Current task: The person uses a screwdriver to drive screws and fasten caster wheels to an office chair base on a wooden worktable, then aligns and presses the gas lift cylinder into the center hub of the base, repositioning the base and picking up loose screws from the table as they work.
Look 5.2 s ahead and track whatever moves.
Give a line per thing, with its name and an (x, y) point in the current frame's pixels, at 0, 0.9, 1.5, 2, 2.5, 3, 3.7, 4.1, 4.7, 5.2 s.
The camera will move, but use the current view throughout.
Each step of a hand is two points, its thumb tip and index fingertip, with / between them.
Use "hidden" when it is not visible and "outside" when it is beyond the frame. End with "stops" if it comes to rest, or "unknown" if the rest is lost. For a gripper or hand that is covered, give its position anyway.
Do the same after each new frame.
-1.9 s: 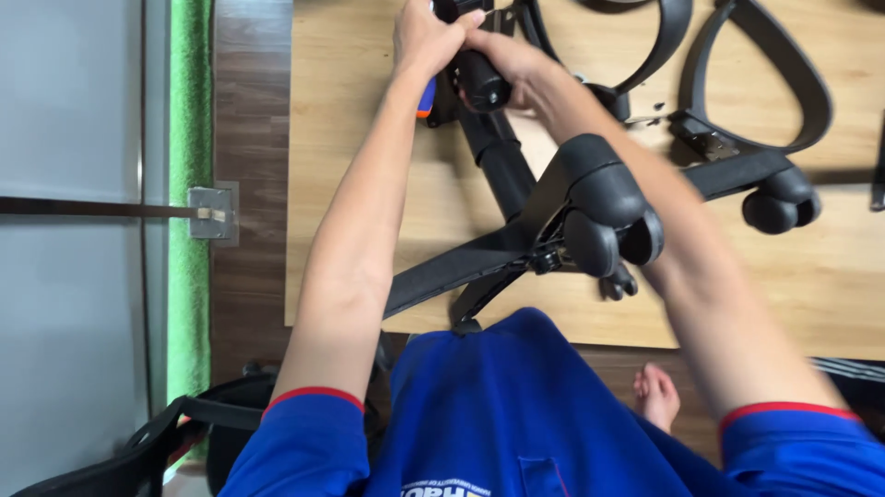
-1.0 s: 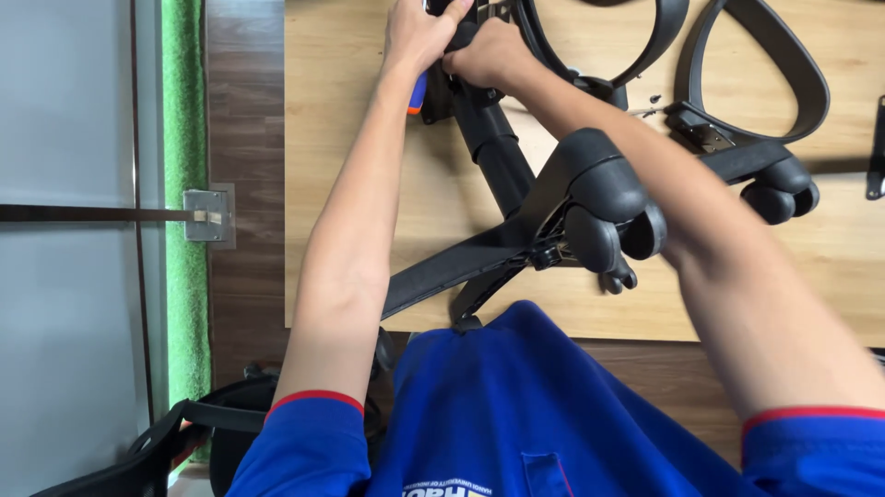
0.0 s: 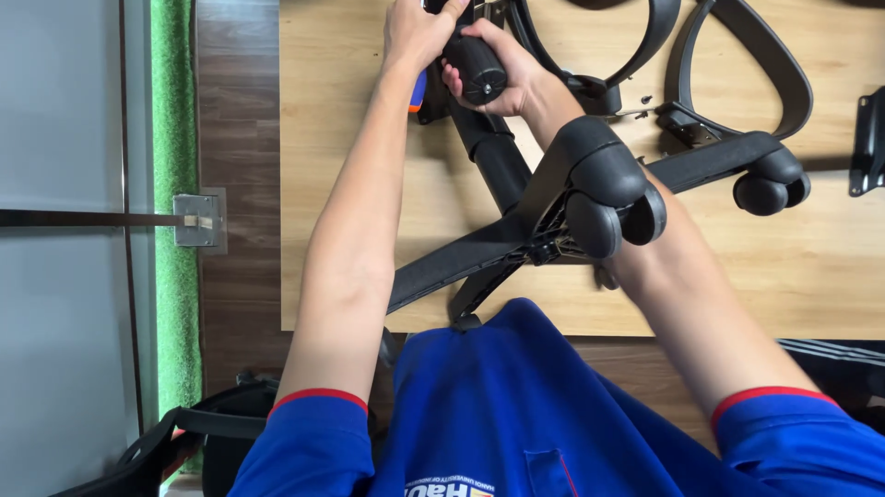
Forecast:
blue and orange screwdriver: (419, 86) (422, 90) (422, 91) (429, 88) (427, 88) (431, 87) (427, 87) (431, 88) (437, 102) (405, 154)
black cylindrical tension knob: (477, 68) (460, 42) (458, 46) (467, 44) (480, 73) (483, 66) (474, 60) (481, 68) (471, 51) (483, 46)
left hand: outside/(439, 1) outside outside outside/(440, 3) outside/(445, 2) outside outside outside/(448, 3) (440, 18)/(426, 0) (408, 114)/(390, 95)
right hand: (460, 33)/(447, 62) (444, 56)/(466, 58) (443, 65)/(473, 56) (454, 59)/(481, 76) (455, 35)/(453, 60) (475, 24)/(456, 60) (447, 58)/(461, 71) (476, 43)/(461, 83) (455, 73)/(498, 43) (473, 42)/(480, 45)

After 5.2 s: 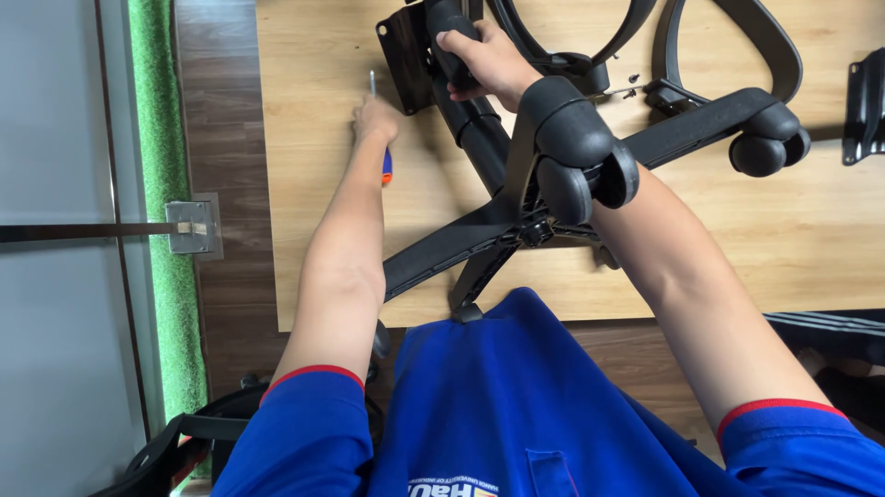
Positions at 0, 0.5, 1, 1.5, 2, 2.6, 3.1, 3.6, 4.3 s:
blue and orange screwdriver: (386, 155) (398, 116) (381, 132) (352, 160) stops
left hand: (388, 115)/(370, 97) (394, 131)/(386, 119) outside/(453, 30) (433, 6)/(457, 18) outside/(445, 31) (430, 0)/(455, 26) (425, 14)/(452, 24) (419, 15)/(443, 34) (424, 14)/(443, 33)
right hand: (442, 38)/(451, 40) (446, 35)/(455, 42) (442, 22)/(433, 49) (422, 73)/(454, 6) (426, 46)/(464, 15) (426, 53)/(468, 29) (451, 23)/(466, 41) (424, 48)/(466, 47) (441, 29)/(466, 35)

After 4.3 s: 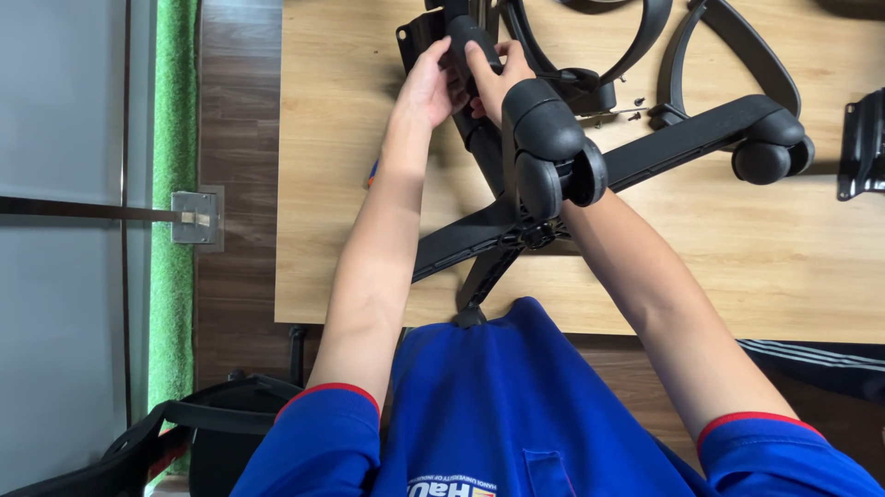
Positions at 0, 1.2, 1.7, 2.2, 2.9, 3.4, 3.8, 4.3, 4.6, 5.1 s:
black cylindrical tension knob: (472, 51) (470, 57) (472, 57) (475, 65) stops
left hand: (450, 30)/(466, 49) (445, 32)/(467, 47) (457, 36)/(471, 45) (462, 31)/(481, 43) (452, 38)/(473, 46) (457, 36)/(472, 49) (453, 28)/(482, 43) (452, 32)/(476, 55) stops
right hand: (468, 46)/(490, 53) (467, 47)/(487, 62) (470, 47)/(498, 45) (461, 92)/(488, 30) (457, 106)/(479, 41) (462, 90)/(489, 37) (460, 85)/(496, 34) (465, 71)/(495, 35) (463, 67)/(499, 35) (464, 93)/(478, 36)

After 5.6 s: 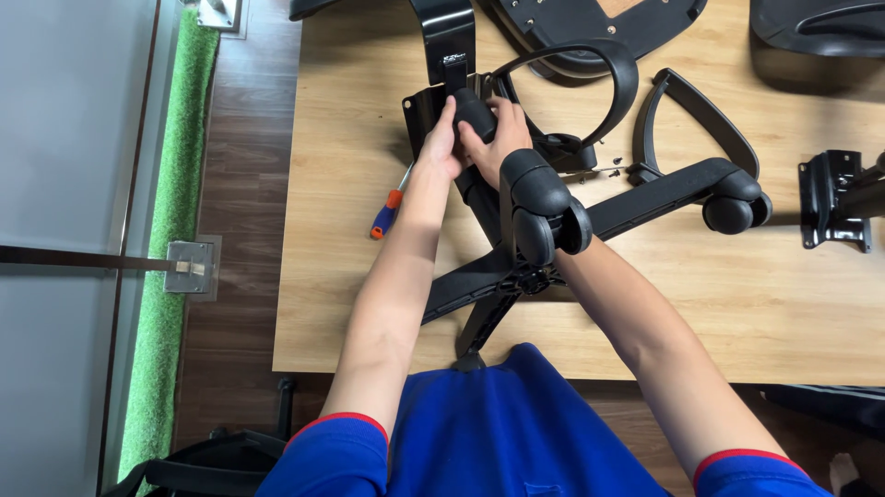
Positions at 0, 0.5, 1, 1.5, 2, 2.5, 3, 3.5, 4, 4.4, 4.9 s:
black five-leg chair base with casters and gas lift: (531, 271) (531, 271) (531, 271) (531, 271) (531, 271) (536, 265) (543, 257) (543, 252) stops
left hand: (449, 96)/(473, 112) (451, 104)/(474, 114) (456, 109)/(479, 117) (453, 102)/(480, 104) (422, 101)/(441, 120) (435, 91)/(444, 95) (448, 99)/(452, 99) (453, 93)/(452, 99) (438, 90)/(441, 92) (438, 102)/(451, 94) (434, 96)/(441, 99)
right hand: (462, 127)/(491, 106) (471, 124)/(494, 106) (474, 126)/(495, 112) (471, 121)/(499, 96) (472, 122)/(494, 95) (470, 139)/(487, 95) (487, 128)/(493, 131) (489, 125)/(484, 128) (491, 115)/(482, 127) (490, 112)/(473, 129) (463, 122)/(487, 125)

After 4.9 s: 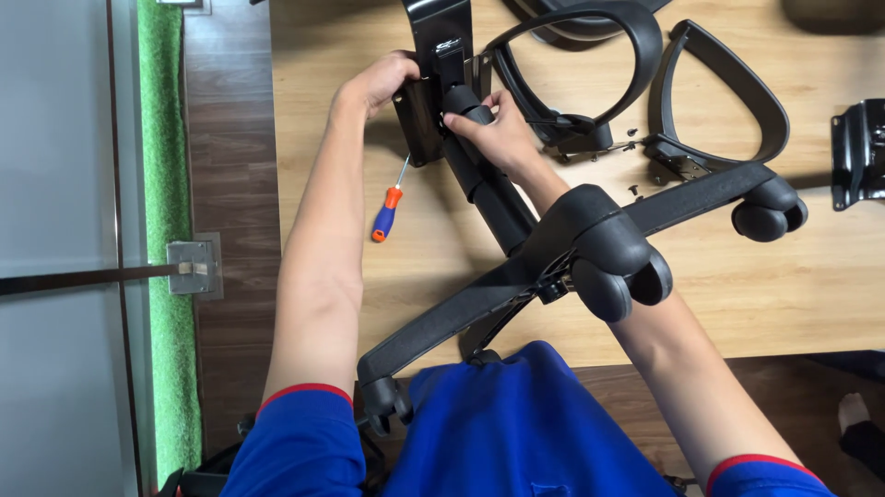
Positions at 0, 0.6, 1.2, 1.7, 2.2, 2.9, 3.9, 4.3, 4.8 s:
black cylindrical tension knob: (466, 113) (469, 129) (469, 132) (465, 134) (470, 125) (465, 134) (467, 133) (465, 133) (453, 119)
left hand: (419, 77)/(428, 79) (432, 78)/(438, 77) (425, 85)/(431, 84) (422, 88)/(428, 86) (424, 95)/(430, 94) (423, 96)/(432, 92) (425, 89)/(433, 82) stops
right hand: (452, 112)/(480, 108) (469, 96)/(461, 117) (483, 104)/(456, 131) (479, 108)/(454, 137) (481, 99)/(473, 111) (464, 113)/(487, 105) (477, 102)/(470, 120) (455, 119)/(471, 113) (449, 139)/(473, 99)

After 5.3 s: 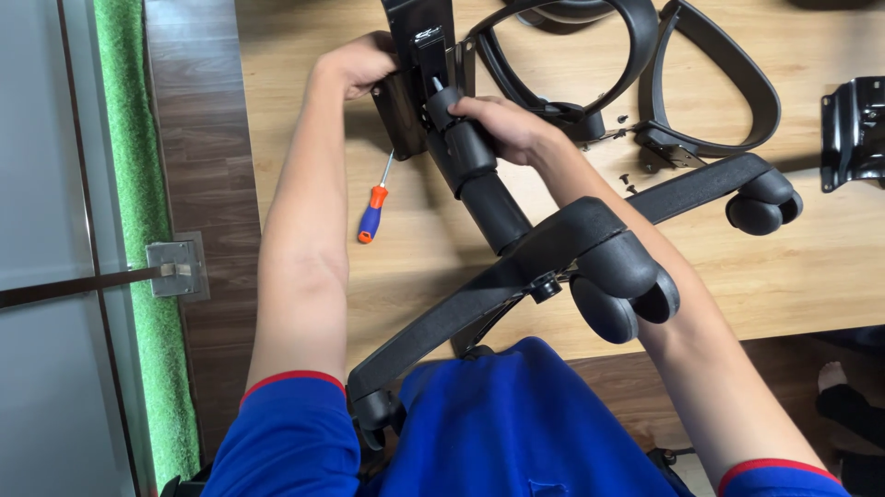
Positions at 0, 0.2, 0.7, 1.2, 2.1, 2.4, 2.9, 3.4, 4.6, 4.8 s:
black cylindrical tension knob: (460, 134) (458, 131) (457, 131) (459, 132) (458, 129) (455, 128) (455, 132) (459, 136) (516, 59) (513, 59)
long silver metal bolt: hidden hidden hidden hidden (369, 43) (371, 80) (417, 80) (436, 72) (508, 11) (509, 7)
left hand: (406, 73)/(416, 73) (403, 72)/(416, 64) (415, 65)/(422, 64) (401, 49)/(417, 48) (335, 6)/(349, 14) (318, 33)/(341, 48) (405, 59)/(414, 62) (429, 59)/(433, 58) (538, 82)/(497, 34) (532, 85)/(489, 43)
right hand: (453, 107)/(448, 115) (444, 113)/(451, 115) (443, 111)/(452, 104) (447, 101)/(445, 108) (452, 99)/(440, 113) (452, 98)/(433, 103) (443, 98)/(431, 104) (448, 85)/(426, 85) (500, 24)/(509, 35) (500, 20)/(506, 34)

